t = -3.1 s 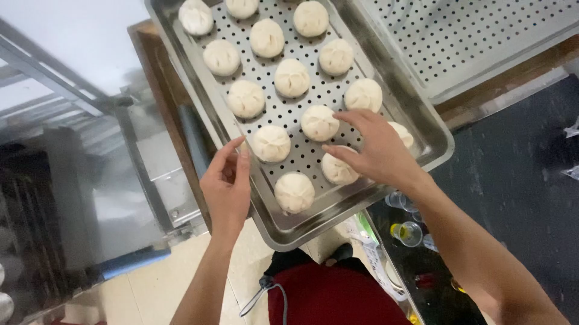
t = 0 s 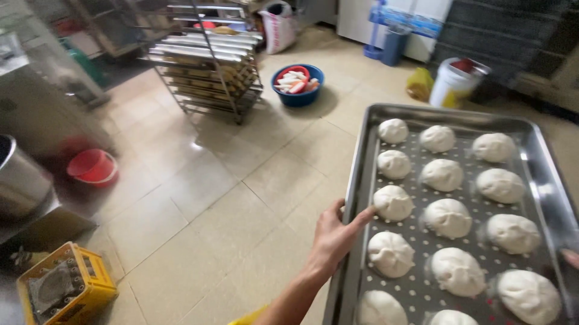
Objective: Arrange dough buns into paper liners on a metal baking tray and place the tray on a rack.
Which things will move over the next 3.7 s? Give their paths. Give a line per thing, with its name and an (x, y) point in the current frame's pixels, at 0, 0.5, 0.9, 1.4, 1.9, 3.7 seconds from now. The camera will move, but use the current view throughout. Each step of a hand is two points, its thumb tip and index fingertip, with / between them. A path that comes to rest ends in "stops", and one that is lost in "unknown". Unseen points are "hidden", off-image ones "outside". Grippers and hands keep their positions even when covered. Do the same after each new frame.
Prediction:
perforated steel tray of buns: (452, 226) (313, 112) (254, 60) (226, 18) (213, 4) hidden
left hand: (374, 212)/(351, 204) (256, 122)/(251, 125) (203, 71)/(199, 77) (171, 9)/(173, 15) outside unknown

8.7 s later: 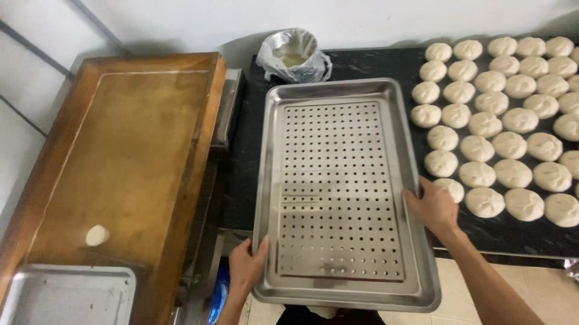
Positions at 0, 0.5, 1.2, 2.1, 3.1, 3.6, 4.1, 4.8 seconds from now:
perforated steel tray: (339, 190) (359, 174) stops
stack of white paper liners: (97, 236) (97, 236) (333, 183) (336, 182) (324, 177) (310, 181) (318, 179) (321, 178)
white paper liner: hidden hidden hidden (357, 153) (356, 110) stops
white paper liner: hidden hidden hidden hidden (340, 149) (336, 120) stops
white paper liner: hidden hidden hidden hidden hidden (320, 128) (311, 121) (311, 121)
white paper liner: hidden hidden hidden hidden hidden (313, 159) (370, 146) (372, 118)
left hand: (264, 239)/(259, 245) (121, 223)/(112, 222) (333, 177)/(329, 174) (334, 160)/(350, 164) (323, 154)/(337, 164) (301, 157)/(317, 163) (321, 157)/(330, 169) (310, 158)/(328, 167)
right hand: (404, 193)/(416, 185) (371, 174)/(374, 162) (344, 189)/(342, 179) (356, 165)/(360, 163) (345, 162)/(348, 160) (323, 135)/(329, 126) (352, 156)/(357, 145) (335, 158)/(335, 148)

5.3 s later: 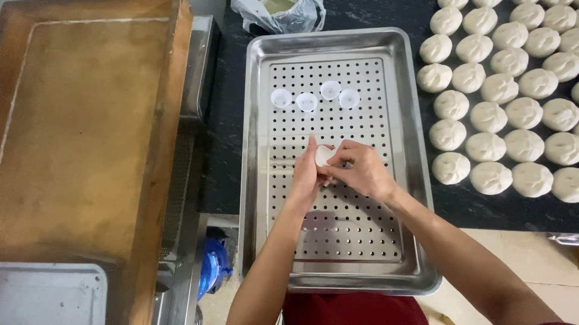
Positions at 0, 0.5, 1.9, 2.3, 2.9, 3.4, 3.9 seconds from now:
stack of white paper liners: (323, 159) (325, 163) (313, 172) (322, 171) (337, 170) (327, 171) (281, 186)
white paper liner: (325, 154) (359, 120) stops
white paper liner: hidden hidden hidden hidden (342, 164) (362, 143) (362, 143)
left hand: (308, 138)/(333, 152) (306, 140)/(335, 156) (299, 151)/(321, 164) (304, 152)/(331, 169) (324, 146)/(348, 160) (310, 153)/(339, 168) (261, 172)/(290, 180)
right hand: (326, 170)/(328, 165) (332, 173)/(329, 161) (342, 168)/(343, 162) (329, 187)/(325, 173) (355, 178)/(355, 171) (334, 185)/(330, 176) (297, 183)/(297, 174)

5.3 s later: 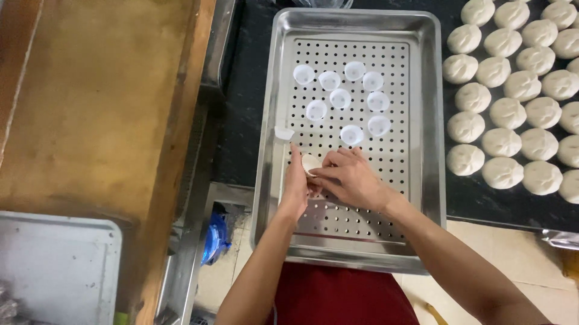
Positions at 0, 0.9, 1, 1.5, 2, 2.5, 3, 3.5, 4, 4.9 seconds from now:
stack of white paper liners: (311, 165) (313, 192) (319, 194) (334, 195) (373, 199) (366, 204) (337, 209) (289, 204) (243, 155) (252, 144)
white paper liner: hidden hidden (324, 190) (350, 166) stops
white paper liner: hidden hidden hidden hidden (373, 193) (403, 177) stops
white paper liner: hidden hidden hidden hidden hidden hidden hidden (324, 188) (322, 204) (322, 204)
left hand: (291, 145)/(317, 160) (301, 164)/(317, 191) (305, 165)/(327, 192) (319, 168)/(342, 187) (363, 172)/(378, 191) (351, 175)/(375, 200) (321, 182)/(342, 203) (276, 178)/(299, 196) (240, 150)/(240, 145) (314, 67)/(312, 71)
right hand: (319, 185)/(313, 175) (314, 210)/(313, 202) (318, 212)/(320, 206) (351, 209)/(349, 193) (396, 213)/(397, 205) (378, 225)/(377, 216) (350, 232)/(347, 217) (325, 214)/(326, 206) (336, 204)/(333, 193) (456, 81)/(454, 53)

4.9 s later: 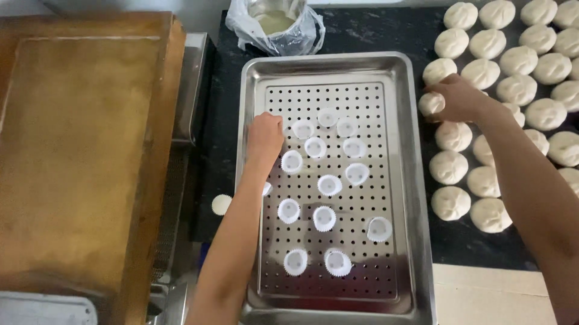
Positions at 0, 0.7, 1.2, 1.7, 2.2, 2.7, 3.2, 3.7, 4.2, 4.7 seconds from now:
white paper liner: (303, 129) (303, 129) (303, 129) (303, 129) (303, 129) (318, 122) (323, 124) (318, 129) (320, 104) hidden
white paper liner: (281, 125) (291, 119) (269, 118) (256, 95) hidden hidden hidden hidden hidden hidden
pleated dough bun: (433, 104) (413, 86) (275, 108) (264, 92) (275, 91) stops
pleated dough bun: (440, 71) (440, 71) (440, 71) (440, 71) (440, 71) (444, 66) (434, 57) (325, 121) (320, 91) (328, 90)
left hand: (280, 121)/(279, 124) (304, 122)/(284, 96) (252, 145)/(243, 135) (247, 145)/(242, 139) (254, 150)/(250, 142) (323, 123)/(319, 121) (332, 125)/(315, 105) (283, 157)/(277, 147) (276, 162)/(269, 153) (331, 132)/(326, 129)
right hand: (430, 117)/(426, 87) (403, 103)/(412, 67) (277, 119)/(266, 99) (267, 103)/(258, 82) (346, 59)/(352, 39) (430, 77)/(447, 47) (418, 74)/(432, 43) (326, 138)/(316, 110) (318, 104)/(315, 75) (442, 81)/(459, 61)

